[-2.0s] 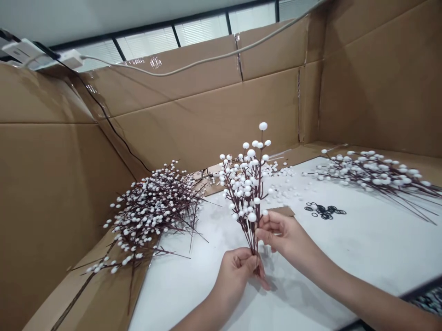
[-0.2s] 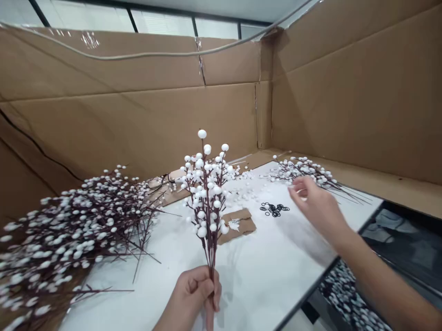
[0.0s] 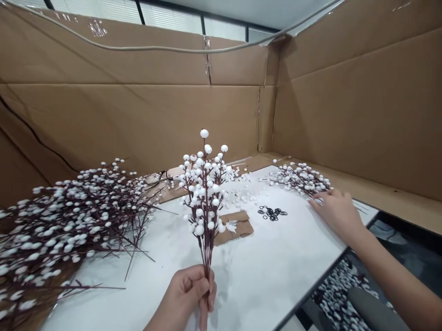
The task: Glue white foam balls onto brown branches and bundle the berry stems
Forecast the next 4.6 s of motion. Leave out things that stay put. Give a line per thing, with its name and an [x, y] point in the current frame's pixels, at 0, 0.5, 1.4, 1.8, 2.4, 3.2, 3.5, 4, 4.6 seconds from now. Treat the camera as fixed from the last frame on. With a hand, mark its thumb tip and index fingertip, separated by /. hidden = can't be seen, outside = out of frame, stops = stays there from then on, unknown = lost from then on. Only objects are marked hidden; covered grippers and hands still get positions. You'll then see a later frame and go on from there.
bunch of white berry stems: [205, 202] [199, 203] [197, 209] [189, 207] [191, 202] [192, 201] [197, 202] [206, 203] [202, 200]
brown stem with white berries: [304, 182] [295, 165] [217, 191] [204, 194] [206, 193] hidden hidden hidden hidden
brown stem with white berries: hidden hidden hidden hidden hidden hidden [248, 190] [221, 192] [211, 195]
left hand: [213, 273]/[210, 296] [212, 270]/[208, 289] [208, 269]/[209, 288] [209, 271]/[212, 289] [206, 273]/[203, 290] [206, 271]/[206, 287] [207, 273]/[204, 290] [210, 280]/[208, 299] [210, 276]/[212, 298]
right hand: [312, 199]/[313, 200] [296, 197]/[304, 211] [212, 248]/[213, 258] [214, 249]/[212, 258] [236, 240]/[242, 241] unknown

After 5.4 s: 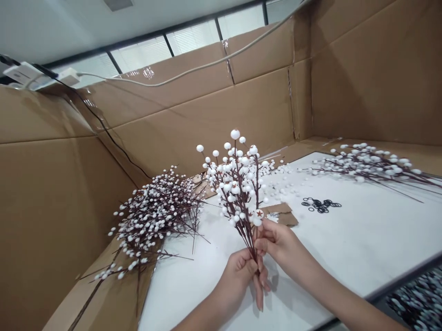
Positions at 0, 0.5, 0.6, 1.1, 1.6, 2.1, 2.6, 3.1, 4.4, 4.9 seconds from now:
brown stem with white berries: [242, 189] [233, 192] [234, 190] [250, 188] hidden hidden hidden hidden hidden hidden
left hand: [257, 257]/[261, 269] [256, 253]/[260, 269] [255, 252]/[259, 267] [257, 253]/[258, 269] [257, 254]/[258, 268] [259, 255]/[261, 268] [258, 254]/[260, 268] [256, 251]/[259, 267] [258, 253]/[259, 268] [253, 249]/[254, 262]
right hand: [255, 244]/[259, 244] [256, 245]/[256, 247] [255, 243]/[256, 246] [253, 246]/[258, 249] [266, 227]/[272, 212] [271, 227]/[261, 225] [274, 231]/[262, 227] [270, 221]/[262, 218] [276, 232]/[264, 228] [267, 249]/[262, 236]

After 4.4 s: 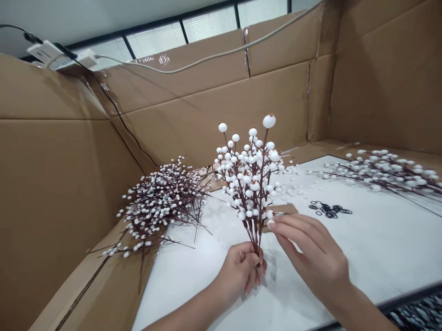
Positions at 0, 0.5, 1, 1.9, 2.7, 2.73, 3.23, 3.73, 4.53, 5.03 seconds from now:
bunch of white berry stems: [250, 186] [240, 188] [229, 195] [235, 190] [238, 188] [238, 188] [239, 188] [238, 188] [245, 189] [238, 190]
brown stem with white berries: hidden hidden hidden hidden hidden hidden hidden hidden [374, 169] [390, 132]
left hand: [261, 249]/[260, 264] [257, 245]/[256, 257] [255, 241]/[253, 250] [254, 248]/[256, 260] [256, 249]/[258, 263] [256, 249]/[258, 262] [255, 248]/[258, 262] [260, 250]/[257, 263] [259, 250]/[257, 265] [258, 243]/[258, 258]
right hand: [282, 231]/[272, 226] [271, 247]/[267, 234] [259, 255]/[253, 237] [249, 228]/[253, 236] [249, 231]/[253, 240] [249, 231]/[253, 240] [251, 229]/[253, 237] [253, 229]/[254, 235] [387, 186]/[388, 191] [367, 169]/[369, 175]

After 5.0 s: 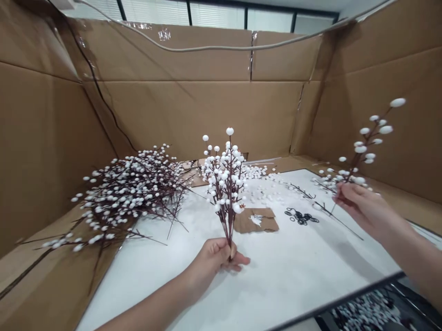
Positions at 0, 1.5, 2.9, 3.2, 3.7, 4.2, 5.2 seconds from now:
bunch of white berry stems: [224, 188] [227, 192] [222, 187] [219, 188] [220, 189] [220, 188] [235, 192]
brown stem with white berries: [359, 156] [259, 187] [241, 183] [235, 185] [236, 184] hidden hidden
brown stem with white berries: [314, 202] [314, 202] [314, 202] [314, 202] [314, 202] [320, 192] [277, 194]
left hand: [237, 243]/[234, 258] [239, 258]/[236, 270] [237, 255]/[233, 265] [235, 250]/[231, 261] [237, 251]/[231, 261] [234, 260]/[225, 264] [237, 271]/[227, 281]
right hand: [337, 184]/[337, 190] [241, 232]/[250, 237] [233, 227]/[239, 238] [238, 232]/[239, 242] [321, 205]/[325, 205] [340, 212]/[340, 217] [246, 232]/[247, 229]

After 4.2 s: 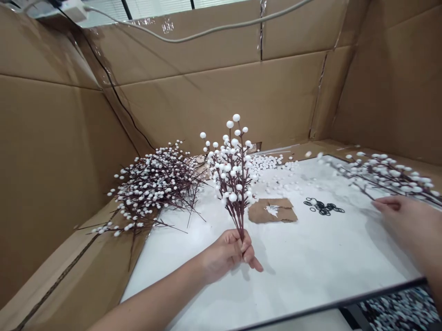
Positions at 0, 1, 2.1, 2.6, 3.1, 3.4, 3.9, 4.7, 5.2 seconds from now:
bunch of white berry stems: [233, 179] [249, 183] [251, 187] [253, 189] [247, 183] [250, 184] [260, 184] [289, 198] [294, 196]
brown stem with white berries: [349, 179] [296, 183] [302, 183] [297, 192] [360, 186] [344, 198] [299, 209] [421, 280] [390, 230]
left hand: [251, 249]/[242, 252] [254, 259]/[245, 268] [260, 260]/[252, 270] [262, 259]/[254, 269] [258, 251]/[249, 261] [261, 250]/[250, 259] [240, 292]/[230, 297] [249, 293]/[237, 291] [254, 254]/[253, 274]
right hand: [375, 202]/[375, 207] [262, 222]/[263, 220] [262, 225]/[265, 231] [263, 223]/[265, 227] [291, 213]/[288, 216] [293, 226]/[288, 227] [268, 245]/[251, 240] [272, 262]/[246, 260] [266, 232]/[254, 236]

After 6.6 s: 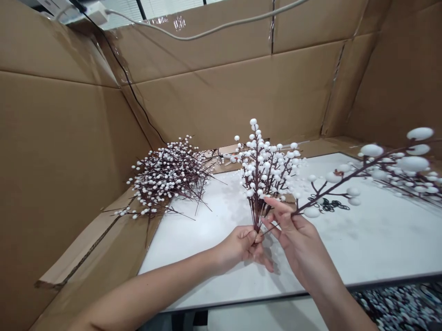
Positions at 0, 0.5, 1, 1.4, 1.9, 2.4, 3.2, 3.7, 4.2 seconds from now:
brown stem with white berries: [338, 184] [321, 182] [306, 166] [290, 168] [290, 176] [292, 178] [286, 171] [272, 176] [277, 178]
left hand: [260, 228]/[257, 243] [258, 229]/[256, 244] [258, 229]/[258, 245] [258, 234]/[260, 247] [263, 239]/[260, 250] [261, 239]/[260, 250] [261, 239]/[261, 251] [263, 236]/[259, 247] [261, 236]/[259, 247]
right hand: [283, 209]/[267, 201] [264, 217]/[257, 203] [262, 220]/[261, 212] [259, 218]/[263, 222] [264, 221]/[259, 221] [268, 216]/[260, 222] [264, 217]/[269, 235] [260, 214]/[263, 231] [260, 218]/[265, 231]

